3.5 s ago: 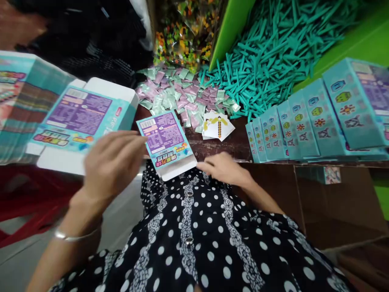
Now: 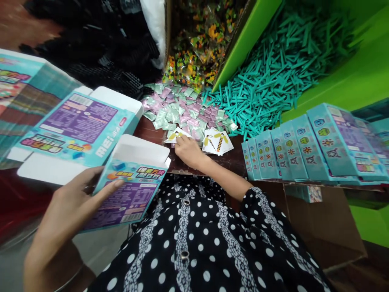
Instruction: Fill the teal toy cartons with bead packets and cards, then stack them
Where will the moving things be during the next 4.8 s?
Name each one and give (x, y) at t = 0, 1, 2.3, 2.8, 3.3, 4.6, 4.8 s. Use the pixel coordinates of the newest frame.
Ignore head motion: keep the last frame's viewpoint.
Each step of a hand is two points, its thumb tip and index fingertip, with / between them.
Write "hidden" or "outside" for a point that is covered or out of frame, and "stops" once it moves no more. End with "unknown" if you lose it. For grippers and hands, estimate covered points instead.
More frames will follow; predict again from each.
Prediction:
teal toy carton: (129, 187) (162, 167) (171, 160) stops
teal plastic tweezers: hidden (225, 93) (136, 57) (160, 25) (175, 110) hidden hidden
black plastic grid frame: hidden hidden hidden (147, 38) (162, 102) hidden hidden
clear packet of colourful beads: hidden hidden hidden hidden hidden (172, 64) (180, 61)
left hand: (122, 178)/(113, 173) (152, 156)/(151, 152) (159, 143)/(163, 144) (155, 142)/(160, 143) (157, 146)/(160, 144) stops
right hand: (177, 146)/(176, 150) (224, 98)/(216, 102) (142, 62)/(131, 52) (141, 18)/(143, 24) (170, 113)/(170, 108) (169, 61)/(168, 59) (179, 44)/(184, 49)

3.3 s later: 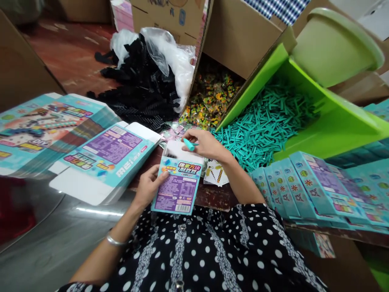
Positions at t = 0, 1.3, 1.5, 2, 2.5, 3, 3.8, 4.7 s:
teal toy carton: (178, 183) (174, 185) (174, 186) (175, 193) (176, 195) (177, 194) (184, 206) (189, 215)
clear packet of colourful beads: hidden (188, 112) (195, 113) (189, 150) (181, 156) (185, 158) hidden hidden
left hand: (170, 172)/(169, 171) (169, 170)/(170, 170) (170, 170)/(170, 171) (172, 178)/(170, 175) (171, 178)/(170, 173) (173, 179)/(171, 173) (174, 185)/(170, 166) (190, 182)/(189, 179)
right hand: (184, 148)/(185, 143) (187, 111)/(186, 109) (197, 105)/(199, 106) (185, 133)/(195, 136) (175, 161)/(184, 159) (188, 155)/(187, 152) (202, 176)/(199, 168) (198, 187)/(188, 182)

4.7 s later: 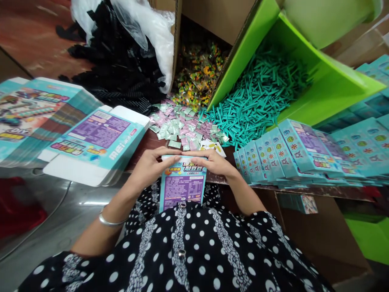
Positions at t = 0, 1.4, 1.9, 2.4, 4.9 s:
teal toy carton: (183, 183) (210, 164) (341, 150) (347, 146) (347, 146)
teal toy carton: (96, 140) (96, 140) (98, 138) (99, 136) (170, 216)
right hand: (190, 160)/(180, 157) (267, 186)/(256, 175) (355, 181)/(363, 163) (318, 186)/(333, 177) (206, 232)/(193, 215)

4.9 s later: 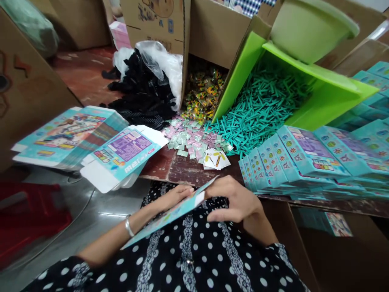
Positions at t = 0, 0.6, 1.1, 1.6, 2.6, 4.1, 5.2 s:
teal toy carton: (173, 213) (189, 180) (188, 175) (185, 179) (184, 185) (164, 194) (162, 195)
left hand: (198, 188)/(188, 199) (186, 177)/(186, 172) unknown
right hand: (203, 223)/(192, 209) (193, 188)/(191, 179) (204, 153)/(201, 141) (195, 156)/(198, 157) (188, 164)/(180, 162) (217, 171)/(213, 156) (223, 229)/(220, 220)

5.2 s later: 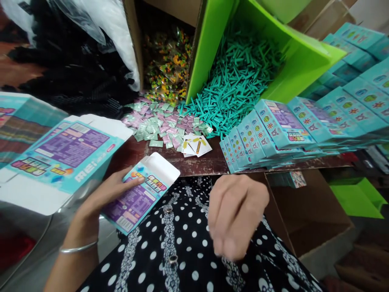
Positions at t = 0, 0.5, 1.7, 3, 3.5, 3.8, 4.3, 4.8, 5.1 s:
teal toy carton: (139, 195) (139, 195) (140, 195) (149, 177) (147, 170) stops
white pickaxe card: (196, 146) (196, 146) (183, 119) (148, 141) hidden hidden hidden hidden hidden
teal plastic tweezers: hidden hidden hidden hidden hidden hidden (176, 88) (115, 95) (125, 93)
left hand: (146, 182)/(146, 173) (148, 177)/(146, 174) (148, 178)/(147, 175) (149, 160)/(149, 158) (142, 155)/(144, 156) (145, 153)/(147, 156) stops
right hand: (208, 224)/(205, 211) (206, 154)/(201, 151) (190, 125)/(183, 120) (161, 145)/(160, 146) unknown

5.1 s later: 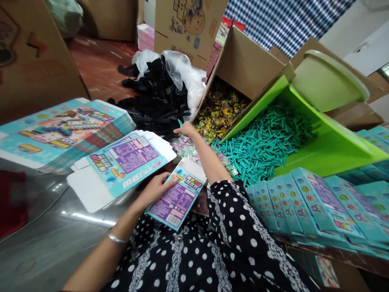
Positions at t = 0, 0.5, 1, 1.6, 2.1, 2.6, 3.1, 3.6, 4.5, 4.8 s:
teal toy carton: (177, 197) (180, 190) (186, 191) (191, 194) (185, 190) (185, 191) (185, 191) (184, 192) (185, 196) (188, 199)
teal plastic tweezers: (181, 124) (215, 139) (223, 148) (194, 158) hidden hidden hidden hidden hidden hidden
black plastic grid frame: (172, 132) (195, 146) (191, 156) hidden hidden hidden hidden hidden hidden hidden
clear packet of colourful beads: hidden hidden hidden hidden hidden hidden (215, 132) (223, 137) (212, 157) (212, 168)
left hand: (179, 179)/(178, 180) (179, 175)/(177, 177) (184, 177)/(181, 170) (189, 179)/(186, 174) (184, 175)/(180, 175) (184, 177)/(182, 175) (183, 177)/(181, 175) (184, 177)/(181, 176) (183, 183)/(181, 176) (189, 187)/(186, 177)
right hand: (174, 131)/(179, 133) (203, 143)/(208, 148) (221, 155)/(220, 163) (200, 165)/(203, 168) (209, 135)/(205, 136) (216, 143)/(213, 138) (221, 130)/(220, 130) (235, 128)/(233, 130) (214, 136)/(218, 139) (208, 146)/(210, 148)

